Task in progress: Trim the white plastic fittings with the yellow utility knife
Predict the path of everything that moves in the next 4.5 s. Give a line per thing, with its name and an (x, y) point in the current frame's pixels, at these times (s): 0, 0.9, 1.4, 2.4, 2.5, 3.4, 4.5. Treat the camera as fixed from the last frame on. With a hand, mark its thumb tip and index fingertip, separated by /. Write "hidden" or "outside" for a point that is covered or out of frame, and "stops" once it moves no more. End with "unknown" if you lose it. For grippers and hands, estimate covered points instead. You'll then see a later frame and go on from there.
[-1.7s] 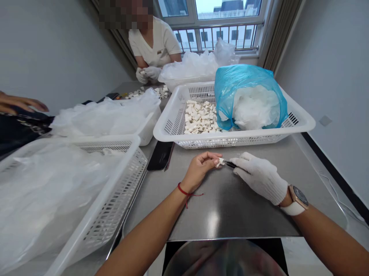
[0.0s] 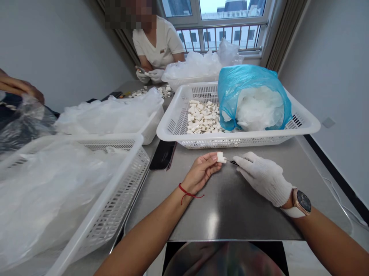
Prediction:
yellow and black utility knife: (234, 163) (237, 162) (257, 181) (236, 163) (237, 160) (237, 161) (232, 164)
white plastic fitting: (221, 157) (222, 158) (228, 161) (225, 159) stops
left hand: (219, 158)/(220, 156) (223, 162)/(222, 157) (221, 162)/(227, 162) (225, 163)/(223, 158) (225, 163)/(223, 158) (224, 163)/(222, 158) (222, 159)/(216, 164)
right hand: (240, 167)/(235, 161) (241, 166)/(237, 159) (243, 172)/(242, 175) (241, 166)/(236, 159) (242, 165)/(237, 158) (241, 165)/(236, 158) (241, 167)/(235, 162)

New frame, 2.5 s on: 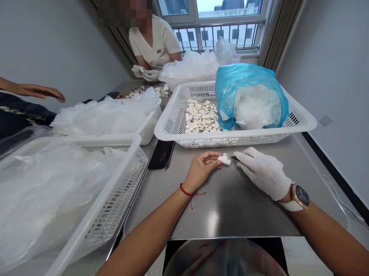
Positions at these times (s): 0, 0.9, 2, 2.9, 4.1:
yellow and black utility knife: (235, 159) (235, 159) (230, 162) (245, 157) (272, 162)
white plastic fitting: (224, 159) (224, 159) (222, 161) (221, 159) (230, 165)
left hand: (223, 162)/(221, 157) (223, 161)/(221, 157) (220, 158)/(214, 163) (218, 157)/(214, 160) (230, 171)/(232, 171)
right hand: (240, 163)/(235, 156) (239, 163)/(235, 157) (240, 165)/(233, 160) (248, 159)/(249, 159) (237, 163)/(234, 161)

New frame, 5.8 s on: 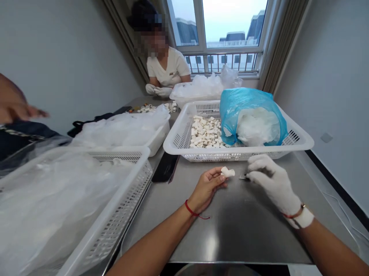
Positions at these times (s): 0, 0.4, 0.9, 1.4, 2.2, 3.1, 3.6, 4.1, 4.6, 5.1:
white plastic fitting: (228, 172) (231, 180) (232, 177) (234, 179) (232, 180) (228, 183) (247, 167) (232, 193) (249, 163) (249, 162)
small translucent plastic bag: hidden hidden hidden hidden (252, 129) (243, 158) (237, 181) (225, 182) (230, 175) (232, 176)
left hand: (227, 177)/(227, 171) (233, 184)/(234, 179) (232, 183)/(226, 179) (230, 183)/(230, 179) (249, 138)/(255, 130) unknown
right hand: (252, 175)/(253, 175) (236, 180)/(237, 185) (261, 165)/(266, 158) (234, 184)/(231, 177) (233, 183)/(230, 181) (231, 187)/(228, 187) (250, 168)/(246, 164) (233, 198)/(230, 196) (249, 168)/(246, 166) (251, 167)/(247, 164)

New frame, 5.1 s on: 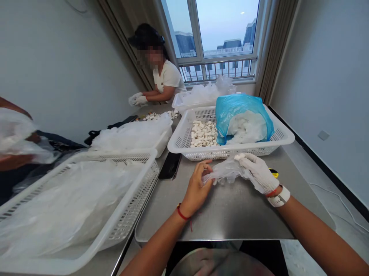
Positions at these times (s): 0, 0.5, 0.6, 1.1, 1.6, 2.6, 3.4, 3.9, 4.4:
white plastic fitting: (239, 156) (238, 158) (237, 159) (234, 166) (228, 183) (226, 196) hidden hidden hidden
small translucent plastic bag: (229, 172) (229, 174) (230, 175) (223, 173) (220, 179) (219, 187) (324, 257) (324, 257) hidden
left hand: (214, 179)/(214, 174) (204, 180)/(215, 180) (206, 177)/(214, 172) (207, 178)/(212, 152) (216, 190)/(220, 159) (198, 191)/(198, 188) outside/(299, 254) (266, 268)/outside (205, 195)/(215, 202)
right hand: (239, 160)/(238, 158) (238, 161)/(237, 160) (237, 162)/(236, 161) (233, 168)/(234, 168) (228, 186)/(226, 186) (249, 179)/(243, 180) outside (364, 233)/(358, 224) (247, 173)/(242, 169)

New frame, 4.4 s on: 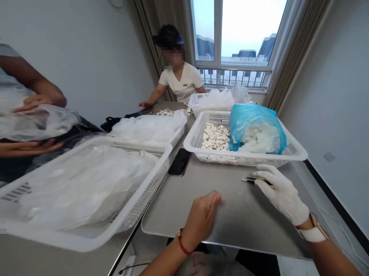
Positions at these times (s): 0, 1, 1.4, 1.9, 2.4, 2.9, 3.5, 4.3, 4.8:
white plastic fitting: hidden hidden (238, 160) (237, 179) stops
left hand: (217, 196)/(225, 205) (222, 142)/(220, 139) (235, 155)/(235, 155) (236, 177)/(236, 179) (237, 179)/(236, 182) (235, 179)/(238, 181) (237, 182)/(239, 179) (239, 183)/(240, 179) (237, 182)/(237, 179)
right hand: (258, 181)/(253, 177) (248, 177)/(244, 177) (250, 176)/(247, 170) (241, 181)/(238, 178) (239, 184)/(237, 179) (240, 184)/(238, 181) (241, 180)/(241, 178) (239, 184)/(235, 179) (241, 181)/(239, 177)

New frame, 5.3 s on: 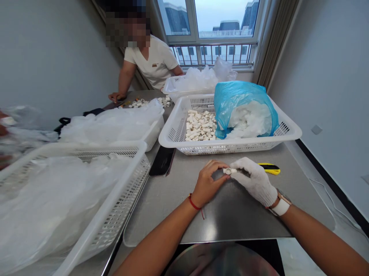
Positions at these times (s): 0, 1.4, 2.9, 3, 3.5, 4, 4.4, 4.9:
yellow and black utility knife: (265, 168) (233, 170) (233, 169) (232, 171) (233, 172) (234, 171) (236, 175) (233, 169)
white plastic fitting: (229, 171) (222, 166) (223, 171) (222, 171) (223, 170) (224, 171) (227, 171) (221, 165)
left hand: (230, 176)/(230, 171) (222, 167)/(223, 165) (226, 172)/(224, 169) (225, 172)/(223, 168) (227, 172)/(225, 166) (228, 175)/(230, 170) (228, 176)/(231, 171) (222, 165)/(221, 163)
right hand: (231, 173)/(230, 171) (238, 173)/(240, 173) (238, 172)/(240, 172) (237, 174)/(239, 174) (237, 176)/(237, 175) (237, 175)/(239, 174) (236, 178)/(236, 180) (237, 173)/(237, 169)

